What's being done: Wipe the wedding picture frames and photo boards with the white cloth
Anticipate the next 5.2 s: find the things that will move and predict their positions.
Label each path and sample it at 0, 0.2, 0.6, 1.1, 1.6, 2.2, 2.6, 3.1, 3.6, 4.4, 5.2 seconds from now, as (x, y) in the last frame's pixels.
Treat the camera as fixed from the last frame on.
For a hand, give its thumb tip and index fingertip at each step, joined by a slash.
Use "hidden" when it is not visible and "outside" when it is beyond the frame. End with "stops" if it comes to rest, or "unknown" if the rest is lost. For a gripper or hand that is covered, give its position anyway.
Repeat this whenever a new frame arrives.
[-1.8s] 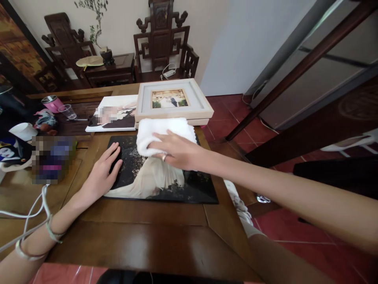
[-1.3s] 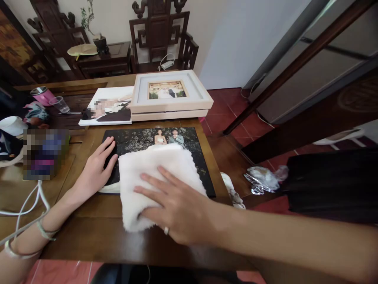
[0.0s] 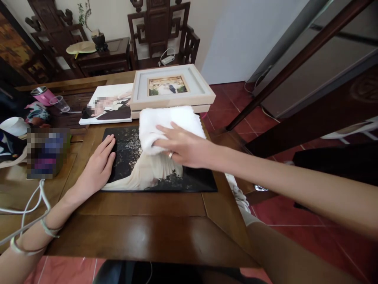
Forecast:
white cloth: (170, 129) (171, 169) (174, 137) (184, 181) (190, 129) (188, 177) (192, 124) (202, 177) (199, 127) (192, 127) (178, 142)
right hand: (170, 151)/(154, 150) (167, 196)/(153, 195) (176, 161)/(157, 159) (180, 208)/(173, 212) (190, 149)/(176, 148) (196, 203)/(180, 208) (194, 141)/(184, 145) (217, 202)/(199, 212) (200, 146)/(188, 148) (192, 147)/(177, 148) (179, 162)/(161, 160)

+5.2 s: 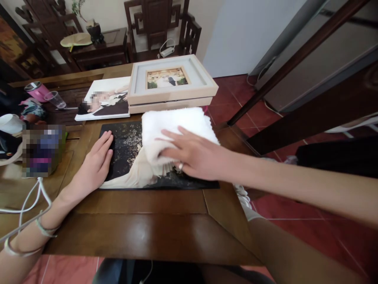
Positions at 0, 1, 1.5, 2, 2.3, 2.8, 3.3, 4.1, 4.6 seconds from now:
white cloth: (178, 136) (166, 127) (167, 184) (166, 122) (163, 182) (154, 126) (153, 180) (148, 182) (140, 128)
left hand: (113, 151)/(116, 136) (112, 151)/(114, 136) (112, 151)/(114, 136) (112, 151)/(115, 136) (112, 151)/(115, 136) (112, 151)/(115, 136) (112, 152)/(115, 136) (112, 155)/(115, 136) (101, 144)/(106, 130)
right hand: (178, 159)/(159, 157) (164, 149)/(148, 146) (162, 216)/(150, 215) (163, 143)/(147, 142) (153, 213)/(145, 210) (148, 146)/(134, 144) (143, 212)/(135, 208) (139, 214)/(128, 209) (130, 153)/(115, 147)

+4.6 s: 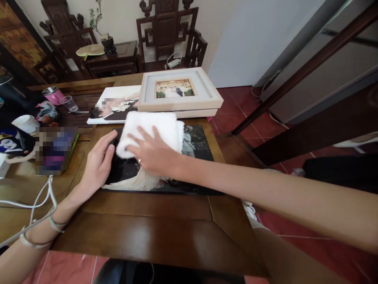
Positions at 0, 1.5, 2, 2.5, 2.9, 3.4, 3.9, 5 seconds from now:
white cloth: (151, 134) (187, 130) (157, 178) (172, 153) (176, 156) (185, 177) (191, 135) (194, 175)
left hand: (115, 146)/(119, 134) (124, 155)/(127, 144) stops
right hand: (140, 156)/(126, 150) (181, 139)/(174, 144) (159, 205)/(141, 205) (169, 183)/(154, 180) (182, 183)/(163, 184) (187, 206)/(173, 211) (192, 155)/(178, 156) (196, 201)/(179, 204)

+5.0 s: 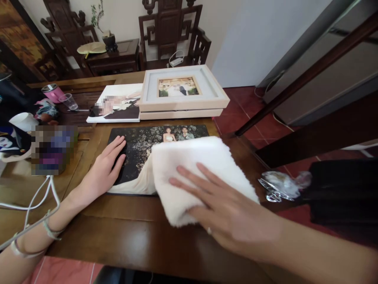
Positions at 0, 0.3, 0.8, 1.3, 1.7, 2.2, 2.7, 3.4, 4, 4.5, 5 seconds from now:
white cloth: (200, 178) (198, 151) (205, 191) (214, 132) (208, 197) (210, 137) (196, 162) (192, 200) (200, 138) (194, 158) (190, 161)
right hand: (203, 207)/(184, 210) (200, 176)/(184, 179) (208, 220)/(190, 223) (213, 154)/(199, 154) (207, 228)/(204, 235) (205, 162)/(188, 160) (198, 190)/(181, 192) (197, 237)/(184, 243) (194, 164)/(177, 161) (195, 188)/(179, 189) (188, 197)/(169, 192)

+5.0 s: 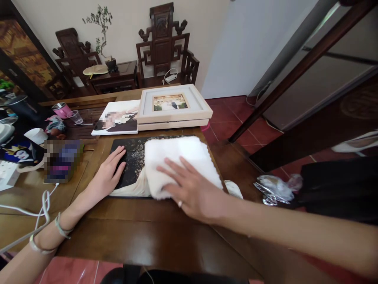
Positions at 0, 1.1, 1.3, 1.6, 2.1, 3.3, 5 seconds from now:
white cloth: (180, 166) (171, 187) (177, 151) (168, 175) (177, 155) (155, 169) (130, 138)
right hand: (178, 196)/(163, 192) (177, 221)/(159, 216) (171, 171)/(159, 165) (164, 203)/(150, 194) (170, 177)/(158, 171) (144, 191)/(135, 189) (115, 142)/(110, 141)

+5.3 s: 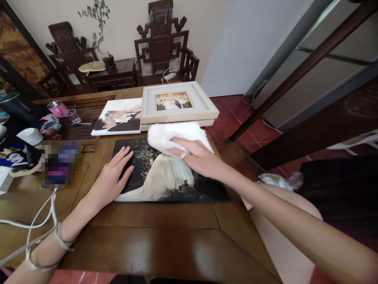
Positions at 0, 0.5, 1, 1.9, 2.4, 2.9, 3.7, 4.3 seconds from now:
white cloth: (179, 140) (207, 185) (206, 170) (209, 198) (198, 139) (202, 181) (203, 197) (194, 163)
right hand: (169, 148)/(162, 149) (212, 215)/(203, 224) (204, 198)/(195, 204) (221, 230)/(212, 242) (193, 156)/(189, 159) (212, 209)/(207, 219) (211, 227)/(199, 237) (193, 188)/(182, 192)

